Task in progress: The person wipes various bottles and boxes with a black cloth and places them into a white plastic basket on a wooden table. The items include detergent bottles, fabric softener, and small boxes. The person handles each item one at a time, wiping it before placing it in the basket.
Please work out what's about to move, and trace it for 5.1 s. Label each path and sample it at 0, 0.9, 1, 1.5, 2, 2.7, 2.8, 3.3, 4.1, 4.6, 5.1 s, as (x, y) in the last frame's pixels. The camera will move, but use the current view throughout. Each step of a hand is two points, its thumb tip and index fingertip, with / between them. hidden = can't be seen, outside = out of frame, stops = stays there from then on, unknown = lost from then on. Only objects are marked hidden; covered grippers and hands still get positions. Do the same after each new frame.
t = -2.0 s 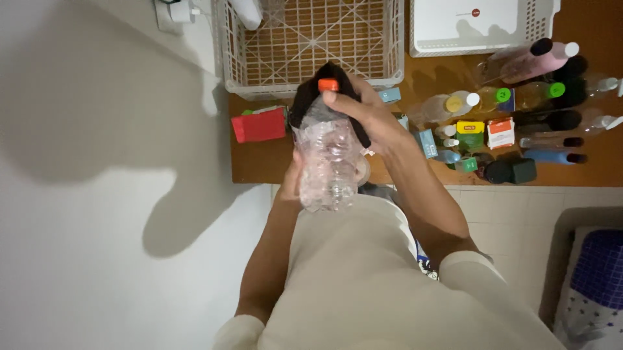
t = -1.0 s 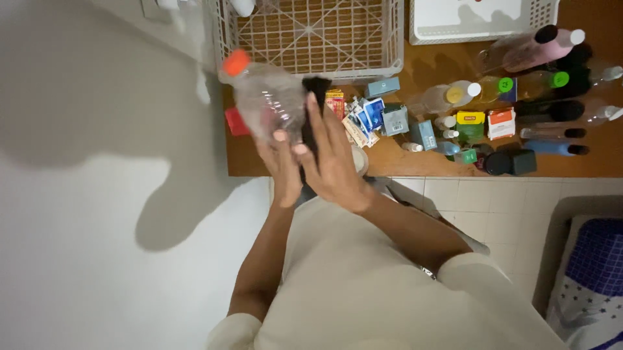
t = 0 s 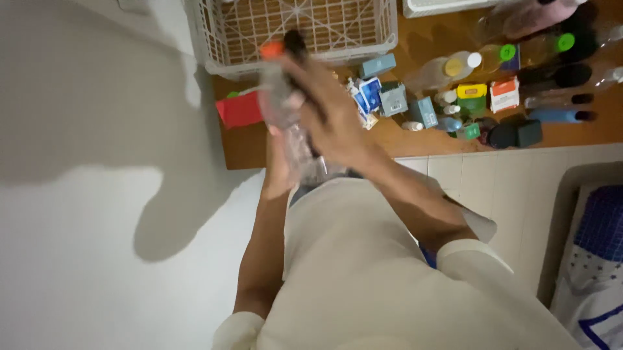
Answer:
clear bottle with orange cap: (290, 122) (300, 103) (309, 97) (326, 3) outside outside stops
black cloth: (300, 68) (360, 129) (360, 128) (367, 136) (367, 136) (367, 136) (367, 136) (367, 136) (367, 136) (367, 136) (365, 119)
clear bottle with black cap: (504, 17) (504, 17) (504, 17) (504, 17) (504, 17) (504, 17) (504, 17) (504, 17) (535, 2) (395, 77) (315, 115)
left hand: (274, 129)/(307, 113) (306, 115)/(265, 101) (327, 107)/(284, 83) outside outside outside outside outside outside (431, 91)/(423, 34) (337, 123)/(308, 91)
right hand: (294, 98)/(293, 55) (348, 147)/(357, 126) (351, 136)/(359, 114) outside outside outside outside outside outside (474, 46)/(515, 2) (363, 135)/(361, 121)

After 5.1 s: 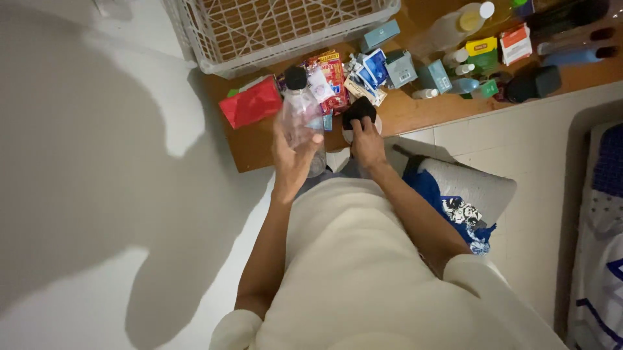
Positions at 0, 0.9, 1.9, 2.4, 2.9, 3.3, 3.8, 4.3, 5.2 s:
black cloth: (358, 113) (316, 54) (322, 99) (313, 64) (320, 144) (312, 71) (294, 116) (356, 115) (352, 132)
clear bottle with black cap: (304, 119) (315, 123) (296, 95) (325, 128) (256, 109) (320, 146) (243, 90) (290, 97) outside
left hand: (321, 136)/(287, 104) (302, 119)/(314, 101) (291, 119)/(264, 97) (312, 132)/(319, 92) (278, 146)/(222, 104) (291, 128)/(317, 109) (230, 105)/(263, 75) (283, 106)/(280, 85) outside
right hand: (355, 135)/(352, 121) (316, 113)/(310, 74) (320, 135)/(334, 74) (318, 63)/(315, 42) (337, 129)/(314, 125) (322, 82)/(329, 37) (304, 159)/(294, 126) (362, 135)/(365, 106) outside

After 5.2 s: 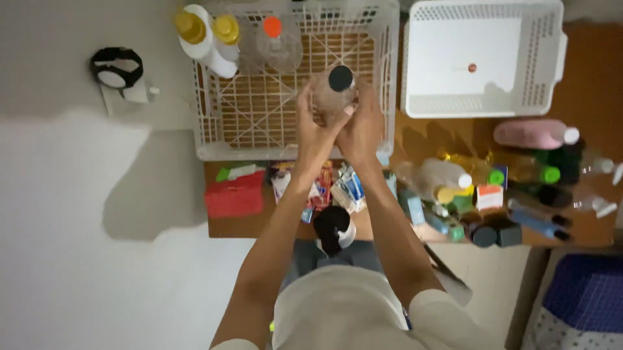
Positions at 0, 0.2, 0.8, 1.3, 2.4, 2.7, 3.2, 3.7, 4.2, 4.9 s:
black cloth: (331, 227) (331, 227) (331, 227) (331, 227) (331, 227) (331, 227) (331, 227) (343, 202) (337, 218) (311, 201)
clear bottle with black cap: (333, 94) (333, 54) (325, 38) (305, 48) stops
pink bottle with white cap: (533, 134) (533, 134) (533, 134) (533, 134) (524, 121) (549, 133) (423, 203) (298, 224) (296, 220) (306, 236)
left hand: (349, 110)/(316, 81) (333, 75)/(300, 58) (322, 80)/(297, 66) (322, 133)/(318, 117) (527, 136)/(523, 123) (531, 139)/(530, 122) (443, 258)/(464, 210) (318, 266)/(301, 238) (294, 249)/(285, 226) (287, 261)/(295, 226)
right hand: (328, 108)/(355, 77) (325, 63)/(349, 36) (318, 45)/(347, 11) (342, 156)/(351, 137) (571, 125)/(589, 111) (613, 140)/outside (492, 283)/(520, 270) (328, 238)/(339, 220) (334, 255)/(335, 247) (296, 291)/(297, 278)

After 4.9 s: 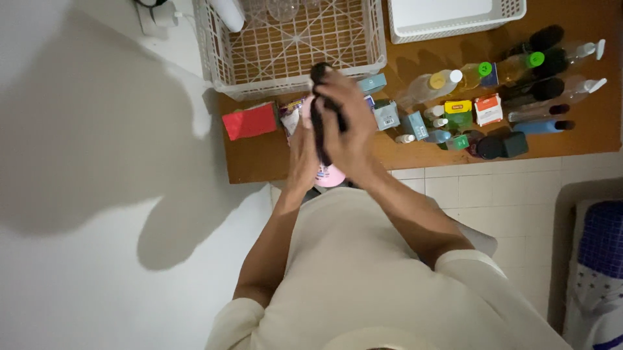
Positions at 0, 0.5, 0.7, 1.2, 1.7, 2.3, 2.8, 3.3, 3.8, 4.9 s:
black cloth: (325, 109) (316, 117) (329, 144) (323, 106) (322, 98) (324, 138) (333, 91) (306, 126) (309, 160) (364, 132)
pink bottle with white cap: (323, 146) (276, 109) (284, 117) (332, 158) (324, 162) (289, 118) (333, 150) (292, 100) (307, 110) (332, 135)
left hand: (307, 123)/(312, 101) (263, 114)/(275, 102) (293, 136)/(257, 108) (304, 135)/(348, 149) (307, 137)/(311, 107) (290, 138)/(262, 108) (320, 125)/(336, 122) (271, 105)/(300, 92) (279, 91)/(327, 107) (345, 134)/(329, 118)
right hand: (318, 112)/(318, 91) (317, 138)/(320, 107) (337, 132)/(328, 122) (323, 102)/(322, 93) (320, 122)/(329, 83) (334, 133)/(327, 122) (349, 86)/(355, 59) (313, 155)/(317, 122) (323, 169)/(316, 163) (359, 145)/(369, 130)

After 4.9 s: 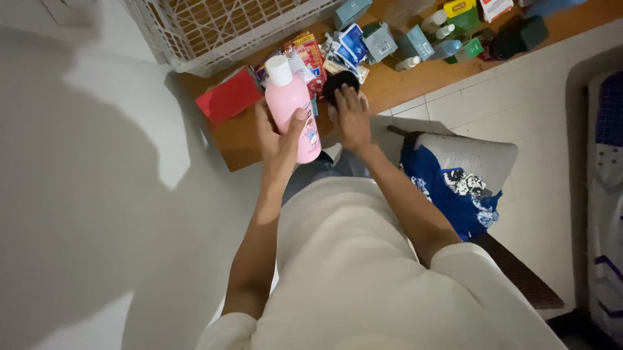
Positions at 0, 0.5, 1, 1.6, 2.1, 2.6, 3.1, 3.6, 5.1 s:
pink bottle with white cap: (292, 112) (309, 37) outside outside outside stops
dark grey bottle with black cap: outside outside outside outside outside outside outside outside (290, 98)
left hand: (301, 111)/(281, 94) (328, 43)/(283, 15) outside outside outside outside outside outside (292, 97)/(286, 93)
right hand: (332, 108)/(339, 88) (309, 72)/(318, 17) outside outside outside outside outside outside (343, 99)/(343, 90)

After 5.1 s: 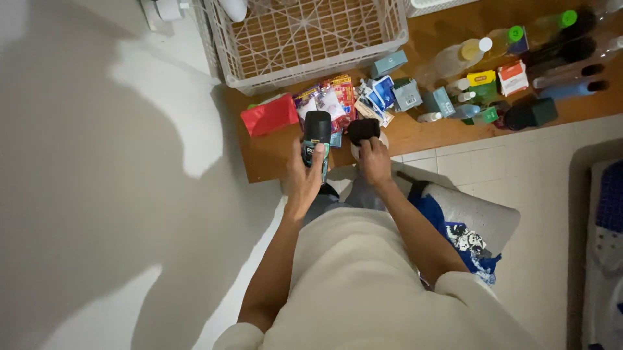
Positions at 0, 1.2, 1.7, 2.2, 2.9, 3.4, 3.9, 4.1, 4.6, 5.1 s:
black cloth: (363, 131) (314, 124) (357, 134) (340, 93) (331, 139) (338, 124) (317, 151) (331, 158) (334, 132) (377, 110)
dark grey bottle with black cap: (315, 144) (306, 106) (307, 115) (340, 148) (292, 129) (336, 159) (275, 130) (280, 139) (329, 150) (340, 166)
left hand: (322, 147)/(316, 142) (299, 111)/(320, 103) (275, 108)/(305, 97) (345, 134)/(334, 113) (290, 126)/(274, 109) (319, 133)/(323, 114) (268, 130)/(274, 116) (283, 142)/(254, 128) (327, 138)/(321, 123) (348, 153)/(343, 144)
right hand: (362, 150)/(363, 142) (322, 154)/(310, 135) (371, 155)/(352, 147) (371, 77)/(361, 67) (335, 148)/(338, 128) (337, 129)/(343, 89) (320, 149)/(315, 126) (337, 150)/(329, 134) (349, 145)/(345, 122) (384, 108)/(386, 101)

